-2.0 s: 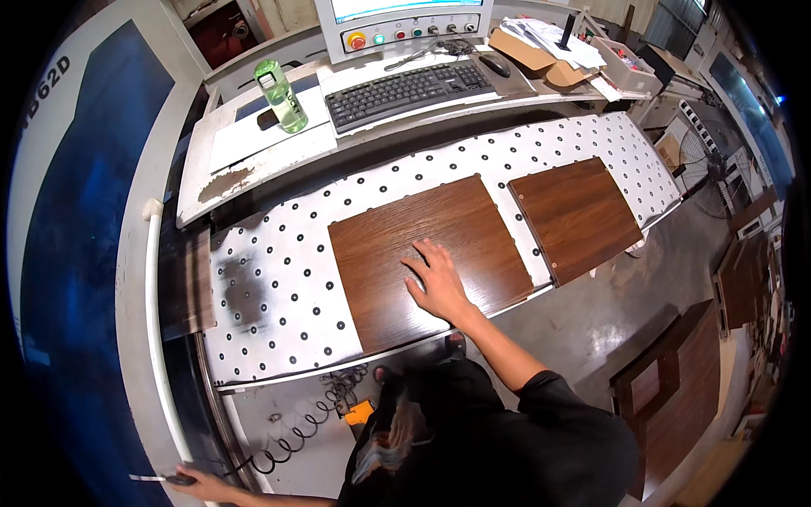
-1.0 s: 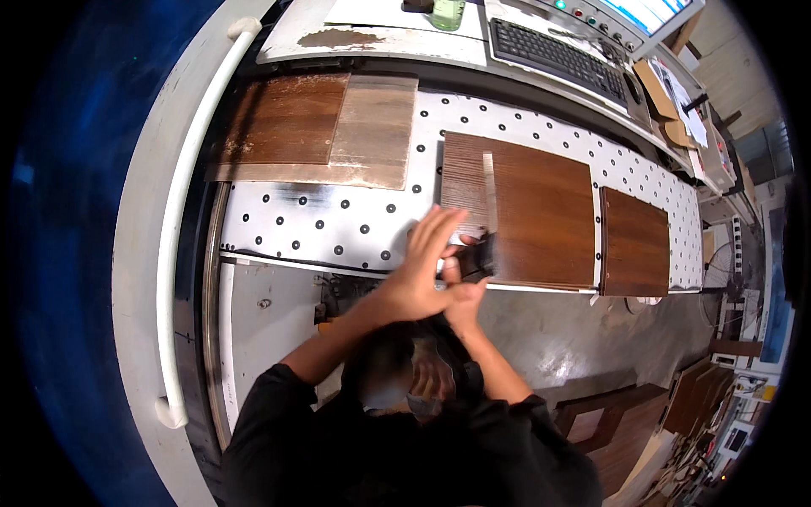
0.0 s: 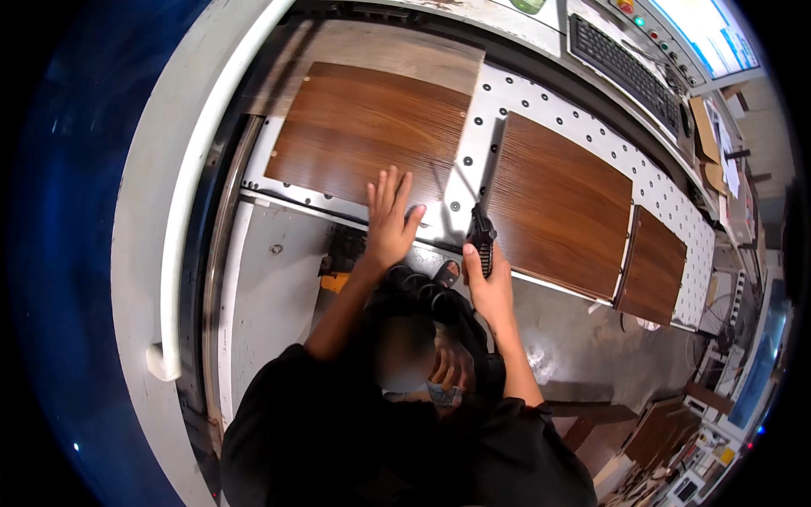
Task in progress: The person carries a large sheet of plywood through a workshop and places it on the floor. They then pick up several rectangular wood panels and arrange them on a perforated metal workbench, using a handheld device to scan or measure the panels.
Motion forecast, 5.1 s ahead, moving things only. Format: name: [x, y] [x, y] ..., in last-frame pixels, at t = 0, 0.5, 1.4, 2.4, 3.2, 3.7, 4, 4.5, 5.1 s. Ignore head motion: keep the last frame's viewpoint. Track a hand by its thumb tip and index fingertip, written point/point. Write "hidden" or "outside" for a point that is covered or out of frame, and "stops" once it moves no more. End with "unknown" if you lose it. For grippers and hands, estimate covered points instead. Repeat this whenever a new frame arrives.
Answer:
black air blow gun: [482, 236] [321, 248] [335, 160] [171, 326] stops
dark brown wood panel: [370, 137] [373, 145] [376, 138] [384, 142] [468, 194] [631, 281] [643, 272] [664, 275] [659, 267]
left hand: [423, 209]/[406, 173] [329, 249]/[333, 252] [337, 145]/[350, 158] [243, 241]/[199, 223] [324, 151]/[325, 158] [501, 209]/[503, 178] [469, 201]/[467, 180] [400, 176]/[382, 146] [367, 138]/[333, 112]
right hand: [467, 246]/[469, 253] [402, 248]/[412, 211] [424, 211]/[442, 187] [421, 212]/[438, 187] [499, 265]/[507, 252] [538, 253]/[571, 235] [577, 250]/[600, 236] [614, 265]/[638, 255] [617, 265]/[637, 252]

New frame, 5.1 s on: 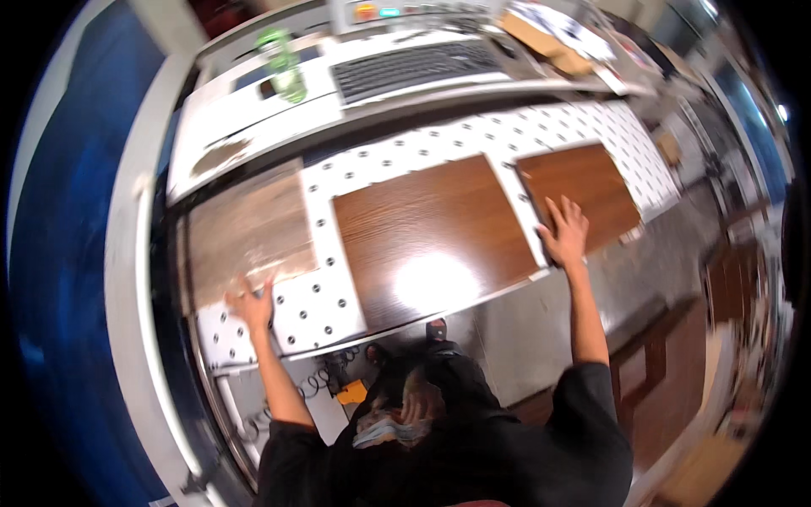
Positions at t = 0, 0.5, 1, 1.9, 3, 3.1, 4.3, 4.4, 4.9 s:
dark brown wood panel: [435, 238] [388, 249] [338, 261] [220, 269] [201, 245] [199, 246] [195, 248] [194, 248] [190, 244]
light worn plywood board: [247, 234] [226, 245] [223, 247] [248, 197] [248, 239] [245, 239] [228, 246] [227, 243] [230, 227]
left hand: [271, 281]/[239, 275] [251, 283]/[220, 278] [239, 285]/[211, 278] [243, 304]/[218, 315] [214, 277]/[190, 288] [210, 278]/[189, 288] [215, 281]/[195, 290] stops
right hand: [543, 228]/[553, 201] [512, 239]/[524, 214] [478, 243]/[485, 221] [326, 326]/[320, 302] [326, 329]/[320, 304] [326, 329]/[320, 304] [284, 280]/[275, 253] [284, 280]/[276, 253] [233, 298]/[228, 266]

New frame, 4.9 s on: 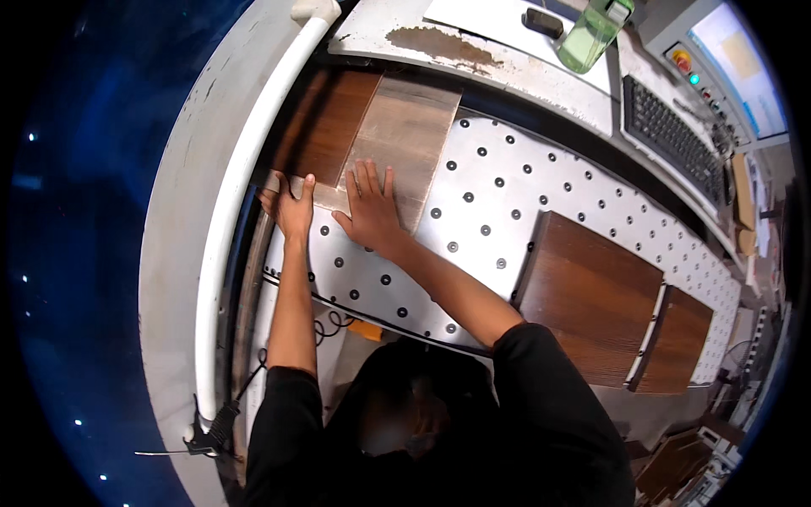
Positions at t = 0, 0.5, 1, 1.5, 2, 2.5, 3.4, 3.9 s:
black air blow gun: [212, 435] [212, 435] [212, 435] [212, 435] [212, 435] [212, 435] [217, 415] [212, 456]
dark brown wood panel: [326, 127] [325, 122] [322, 129] [324, 129] [301, 153] stops
light worn plywood board: [405, 146] [412, 147] [397, 152] [369, 168] [309, 247] stops
left hand: [313, 178]/[277, 170] [307, 180]/[273, 174] [312, 180]/[276, 173] [318, 173]/[283, 166] [334, 206]/[303, 184] [341, 300]/[331, 275] [216, 404]/[218, 394] [204, 441]/[203, 430]
right hand: [338, 213]/[353, 173] [328, 213]/[345, 171] [330, 214]/[346, 170] [345, 256]/[344, 226] [370, 304]/[367, 273] [374, 300]/[370, 266] [409, 310]/[391, 279] [409, 309]/[391, 278]

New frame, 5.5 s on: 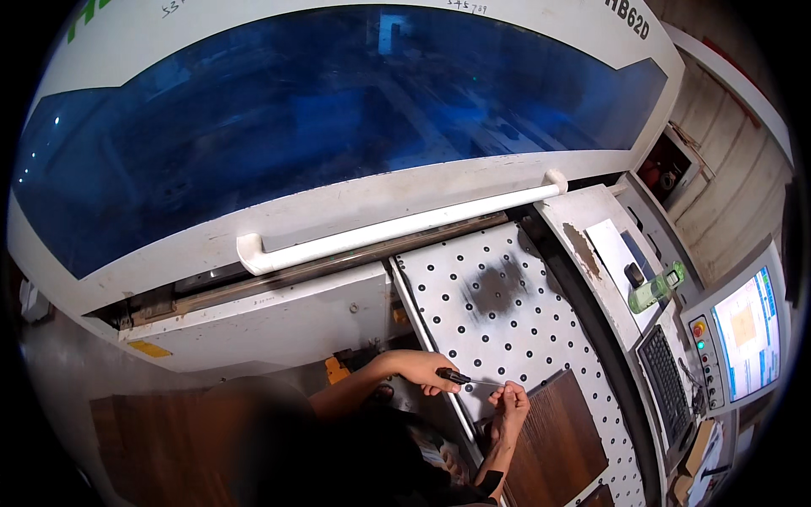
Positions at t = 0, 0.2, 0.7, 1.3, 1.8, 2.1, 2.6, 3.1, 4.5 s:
black air blow gun: [451, 376] [456, 379] [457, 386] [457, 421] [460, 436] [501, 406] [482, 432] [546, 460] [492, 393]
left hand: [456, 391]/[450, 392] [460, 394]/[458, 398] [460, 403]/[462, 408] [456, 438]/[452, 441] [456, 452]/[454, 453] [503, 426]/[505, 422] [530, 403]/[543, 360] [526, 321]/[527, 308] [489, 404]/[499, 385]
right hand: [509, 386]/[506, 385] [517, 393]/[515, 389] [521, 403]/[516, 407] [513, 415]/[504, 426] [541, 442]/[530, 437] [491, 441]/[522, 424] [454, 439]/[494, 413] [537, 455]/[527, 453] [479, 409]/[505, 403]

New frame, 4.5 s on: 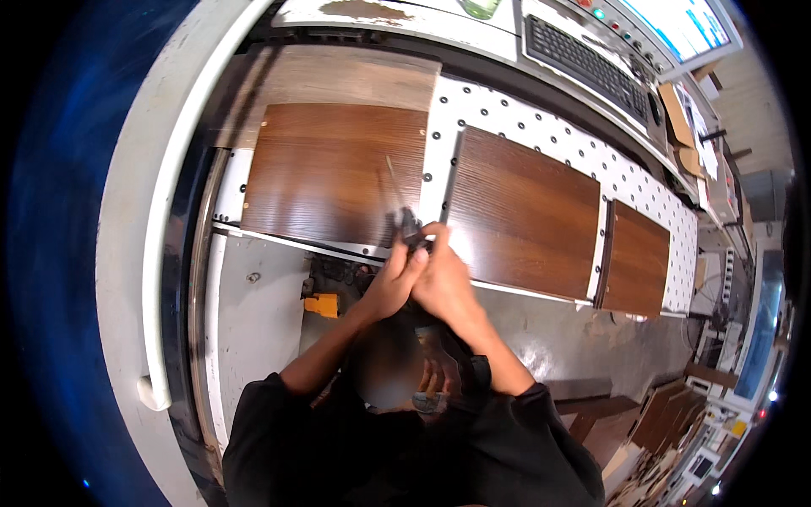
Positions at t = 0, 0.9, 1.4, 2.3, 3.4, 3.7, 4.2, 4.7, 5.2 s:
black air blow gun: [411, 233] [252, 267] [263, 192] [132, 322] hidden hidden hidden [152, 344] [152, 344]
dark brown wood panel: [336, 174] [336, 174] [336, 174] [336, 174] [340, 176] [480, 208] [614, 247] [642, 260] [637, 259]
left hand: [418, 249]/[409, 215] [264, 265]/[274, 273] [263, 172]/[274, 191] [142, 303]/[117, 322] [244, 174]/[243, 179] [374, 195]/[361, 179] [541, 267]/[552, 234] [444, 213]/[442, 187] [317, 159]/[288, 136]
right hand: [416, 260]/[433, 228] [546, 212]/[542, 209] [543, 210]/[540, 208] [444, 222]/[441, 209] [406, 231]/[421, 213] [545, 270]/[544, 263] [557, 272]/[580, 256] [604, 265]/[618, 256] [599, 273]/[615, 261]

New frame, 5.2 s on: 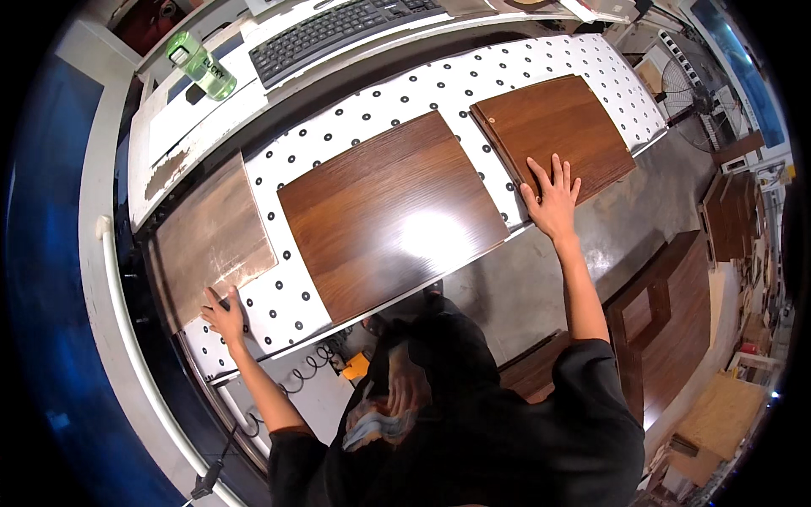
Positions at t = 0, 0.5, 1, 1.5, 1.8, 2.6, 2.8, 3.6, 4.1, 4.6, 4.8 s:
dark brown wood panel: [390, 213] [390, 213] [392, 207] [330, 234] [225, 277] [173, 272] [173, 269] [182, 266] [172, 274] stops
light worn plywood board: [212, 241] [208, 243] [199, 261] [207, 274] [168, 301] [227, 255] [222, 249] stops
left hand: [232, 290]/[207, 288] [226, 285]/[199, 280] [211, 299]/[186, 295] [198, 297]/[183, 296] [160, 310]/[161, 312] [187, 298]/[174, 314] [184, 301]/[174, 319] [187, 305]/[176, 317] [184, 310]/[172, 321] stops
right hand: [524, 185]/[532, 159] [528, 180]/[533, 155] [466, 207]/[478, 177] [394, 217]/[398, 198] [264, 271]/[265, 257] [282, 308]/[271, 298] [283, 307]/[271, 298] [245, 289]/[232, 264] [211, 316]/[200, 288] [207, 324]/[196, 291] [207, 324]/[195, 292]

